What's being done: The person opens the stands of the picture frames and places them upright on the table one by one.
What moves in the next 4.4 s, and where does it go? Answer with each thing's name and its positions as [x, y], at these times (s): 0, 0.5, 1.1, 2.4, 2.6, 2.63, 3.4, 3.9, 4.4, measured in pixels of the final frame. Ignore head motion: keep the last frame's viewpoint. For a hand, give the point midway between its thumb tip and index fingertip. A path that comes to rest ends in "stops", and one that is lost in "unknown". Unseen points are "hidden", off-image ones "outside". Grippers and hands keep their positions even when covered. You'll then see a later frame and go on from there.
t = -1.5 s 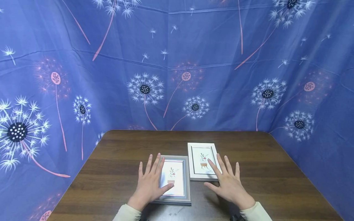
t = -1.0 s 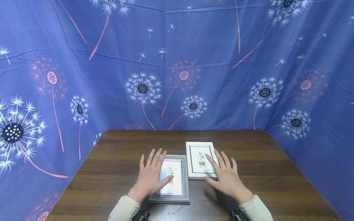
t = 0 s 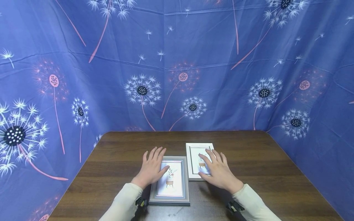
right hand: [203, 165] [201, 166] [199, 168] [190, 176] [189, 177] [189, 178] [190, 178] [194, 172] [200, 167]

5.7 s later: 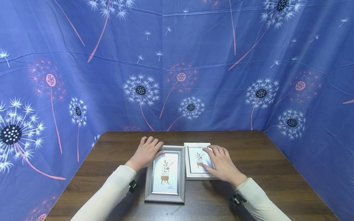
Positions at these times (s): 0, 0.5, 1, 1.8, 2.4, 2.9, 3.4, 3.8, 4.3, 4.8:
silver-gray picture frame: [165, 173] [166, 174] [166, 174] [166, 175] [165, 172] [164, 162] [163, 156] [167, 156] [169, 156] [175, 158]
left hand: [166, 149] [166, 151] [165, 152] [164, 155] [166, 153] [167, 150] [164, 149] [161, 143] [160, 147] [163, 149]

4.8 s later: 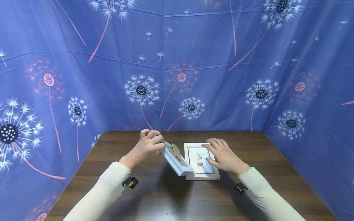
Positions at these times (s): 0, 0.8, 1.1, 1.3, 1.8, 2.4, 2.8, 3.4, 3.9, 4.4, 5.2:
silver-gray picture frame: [175, 158] [181, 159] [182, 159] [182, 160] [183, 162] [184, 162] [184, 162] [184, 163] [183, 163] [182, 163] [181, 163]
left hand: [164, 149] [172, 153] [173, 154] [174, 154] [176, 156] [176, 155] [176, 156] [177, 157] [175, 156] [174, 156] [177, 155]
right hand: [208, 153] [202, 153] [199, 153] [197, 153] [194, 154] [194, 153] [195, 153] [196, 152] [196, 151] stops

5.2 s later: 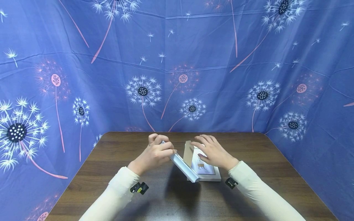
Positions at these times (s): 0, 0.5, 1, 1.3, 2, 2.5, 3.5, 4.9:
silver-gray picture frame: [181, 163] [179, 161] [177, 160] [177, 159] [175, 159] stops
left hand: [177, 155] [174, 151] [174, 150] [173, 149] [173, 145] [174, 145] [175, 145] [172, 142]
right hand: [199, 150] [202, 149] [205, 147] [208, 146] [213, 146] [213, 148] [207, 156] [194, 170]

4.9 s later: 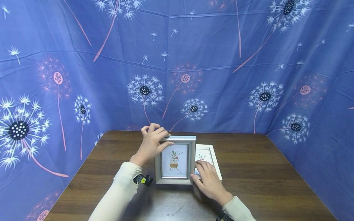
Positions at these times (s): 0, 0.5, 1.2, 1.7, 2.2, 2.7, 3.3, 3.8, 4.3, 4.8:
silver-gray picture frame: [175, 161] [175, 161] [174, 158] [171, 154] [167, 151] [163, 149] [155, 146] [150, 145] [146, 144] [141, 146]
left hand: [175, 142] [175, 142] [174, 140] [170, 135] [166, 132] [162, 130] [155, 126] [152, 125] [145, 124] [140, 127]
right hand: [196, 172] [196, 173] [196, 170] [192, 165] [187, 162] [183, 159] [174, 156] [169, 155] [164, 155] [160, 156]

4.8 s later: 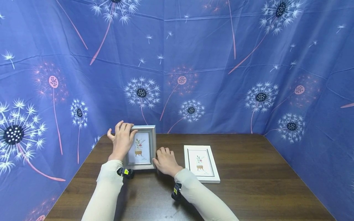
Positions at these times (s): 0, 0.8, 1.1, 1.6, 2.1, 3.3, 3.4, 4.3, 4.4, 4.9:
left hand: [137, 129] [137, 133] [136, 133] [136, 133] [137, 135] [156, 134] [158, 135] [178, 144] [180, 147] [187, 155]
right hand: [158, 158] [157, 162] [157, 162] [156, 162] [158, 163] [181, 161] [184, 162] [204, 162] [206, 161] [212, 162]

